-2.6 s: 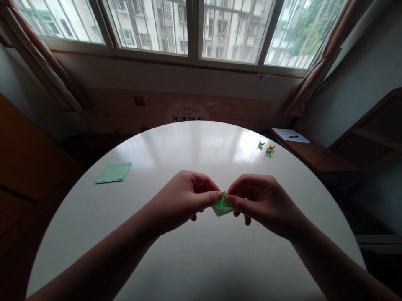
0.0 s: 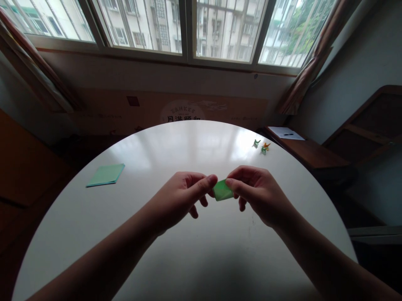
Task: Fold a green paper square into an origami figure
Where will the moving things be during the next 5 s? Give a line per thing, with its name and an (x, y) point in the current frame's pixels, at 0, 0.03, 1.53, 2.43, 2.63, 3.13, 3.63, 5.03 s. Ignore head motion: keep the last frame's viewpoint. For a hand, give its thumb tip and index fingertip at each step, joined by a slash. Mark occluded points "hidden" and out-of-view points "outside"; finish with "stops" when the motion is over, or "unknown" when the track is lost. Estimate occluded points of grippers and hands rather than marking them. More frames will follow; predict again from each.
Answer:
small folded green paper: (223, 190) (224, 189) (218, 186) (220, 187) (221, 187) (220, 182) (221, 177) (220, 186)
left hand: (222, 189)/(219, 199) (223, 192)/(220, 200) (230, 200)/(220, 208) (223, 190)/(218, 196) (220, 184)/(217, 192) (214, 177)/(213, 183) (224, 190)/(221, 195) (221, 183)/(220, 184)

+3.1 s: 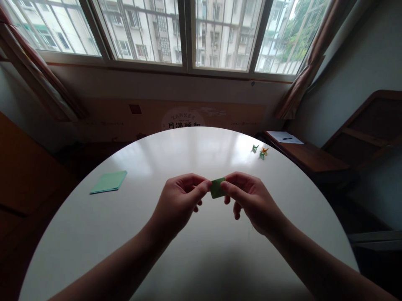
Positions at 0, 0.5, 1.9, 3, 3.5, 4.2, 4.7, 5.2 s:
small folded green paper: (218, 188) (220, 183) (218, 191) (220, 198) (219, 195) (215, 190) (209, 194) (216, 196)
left hand: (212, 183)/(212, 188) (222, 195)/(219, 201) (219, 189)/(218, 189) (214, 192)/(212, 197) (217, 189)/(215, 190) (213, 191)/(212, 193) (207, 186)/(207, 192) (212, 192)/(213, 194)

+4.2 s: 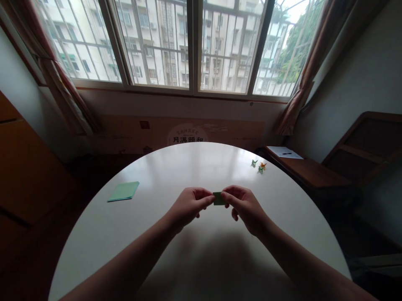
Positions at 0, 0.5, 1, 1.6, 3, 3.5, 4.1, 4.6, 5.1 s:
small folded green paper: (219, 198) (214, 202) (220, 204) (218, 204) (216, 210) (216, 213) (218, 211) (220, 218) (220, 216)
left hand: (218, 199)/(216, 202) (212, 195)/(212, 200) (216, 200)/(217, 203) (216, 201)/(215, 205) (215, 205)/(217, 206) (216, 211)/(216, 212) (218, 202)/(216, 208) (219, 208)/(219, 214) (221, 210)/(220, 214)
right hand: (221, 194)/(220, 197) (220, 196)/(219, 198) (220, 199)/(223, 202) (218, 200)/(220, 203) (217, 205)/(216, 208) (217, 210)/(215, 212) (221, 207)/(221, 209) (219, 209)/(221, 212) (221, 210)/(223, 211)

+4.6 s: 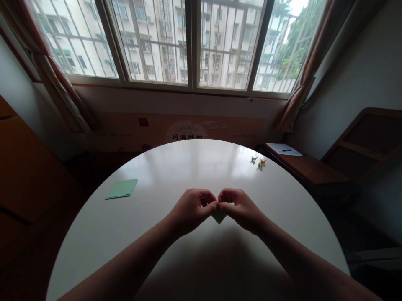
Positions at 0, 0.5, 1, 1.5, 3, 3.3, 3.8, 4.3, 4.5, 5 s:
small folded green paper: (219, 214) (219, 212) (220, 216) (216, 210) (217, 194) (215, 187) (216, 200) (217, 208) (216, 215) (231, 200)
left hand: (218, 204)/(218, 210) (220, 206)/(219, 211) (221, 205)/(220, 210) (217, 202)/(216, 206) (216, 194)/(212, 198) (216, 193)/(213, 195) (220, 199)/(216, 201) (218, 205)/(216, 205) (217, 213)/(217, 211) (210, 208)/(211, 208)
right hand: (218, 205)/(220, 208) (220, 207)/(222, 207) (219, 209)/(223, 211) (222, 209)/(223, 211) (216, 199)/(218, 201) (216, 196)/(218, 199) (221, 196)/(223, 199) (219, 205)/(217, 207) (218, 211)/(217, 212) (232, 198)/(232, 200)

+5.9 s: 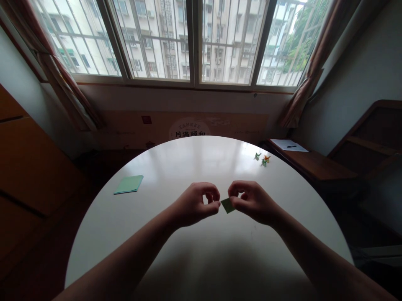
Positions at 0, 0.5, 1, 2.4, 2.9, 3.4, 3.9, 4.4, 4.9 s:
small folded green paper: (228, 205) (228, 186) (227, 191) (233, 193) (232, 192) (232, 188) (232, 188) (228, 190) (227, 194)
left hand: (218, 206)/(218, 207) (229, 197)/(223, 176) (225, 191)/(224, 183) (226, 194)/(230, 191) (226, 191)/(228, 189) (227, 192)/(228, 185) (229, 192)/(228, 199) (226, 188)/(223, 197) (228, 191)/(228, 195)
right hand: (231, 202)/(231, 203) (233, 183)/(237, 188) (228, 196)/(227, 199) (234, 188)/(232, 208) (234, 187)/(230, 206) (229, 192)/(230, 200) (228, 193)/(230, 202) (231, 187)/(229, 195) (230, 187)/(228, 197)

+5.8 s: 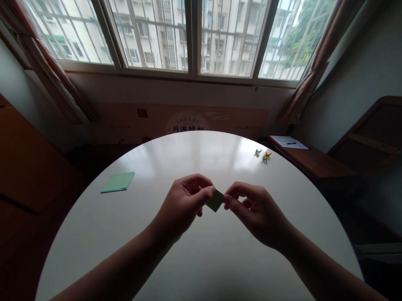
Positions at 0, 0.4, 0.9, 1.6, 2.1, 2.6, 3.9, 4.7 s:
small folded green paper: (215, 200) (216, 200) (226, 186) (219, 189) (217, 193) (213, 207) (221, 196) (211, 191)
left hand: (218, 189)/(215, 194) (220, 191)/(219, 196) (220, 188)/(218, 195) (215, 186)/(212, 195) (213, 195)/(210, 196) (215, 199)/(211, 200) (210, 195)/(206, 197) (209, 187)/(206, 187)
right hand: (223, 199)/(224, 208) (222, 201)/(220, 204) (228, 183)/(230, 190) (218, 192)/(218, 196) (217, 194)/(216, 196) (213, 198)/(212, 200) (222, 187)/(222, 189) (211, 193)/(215, 195)

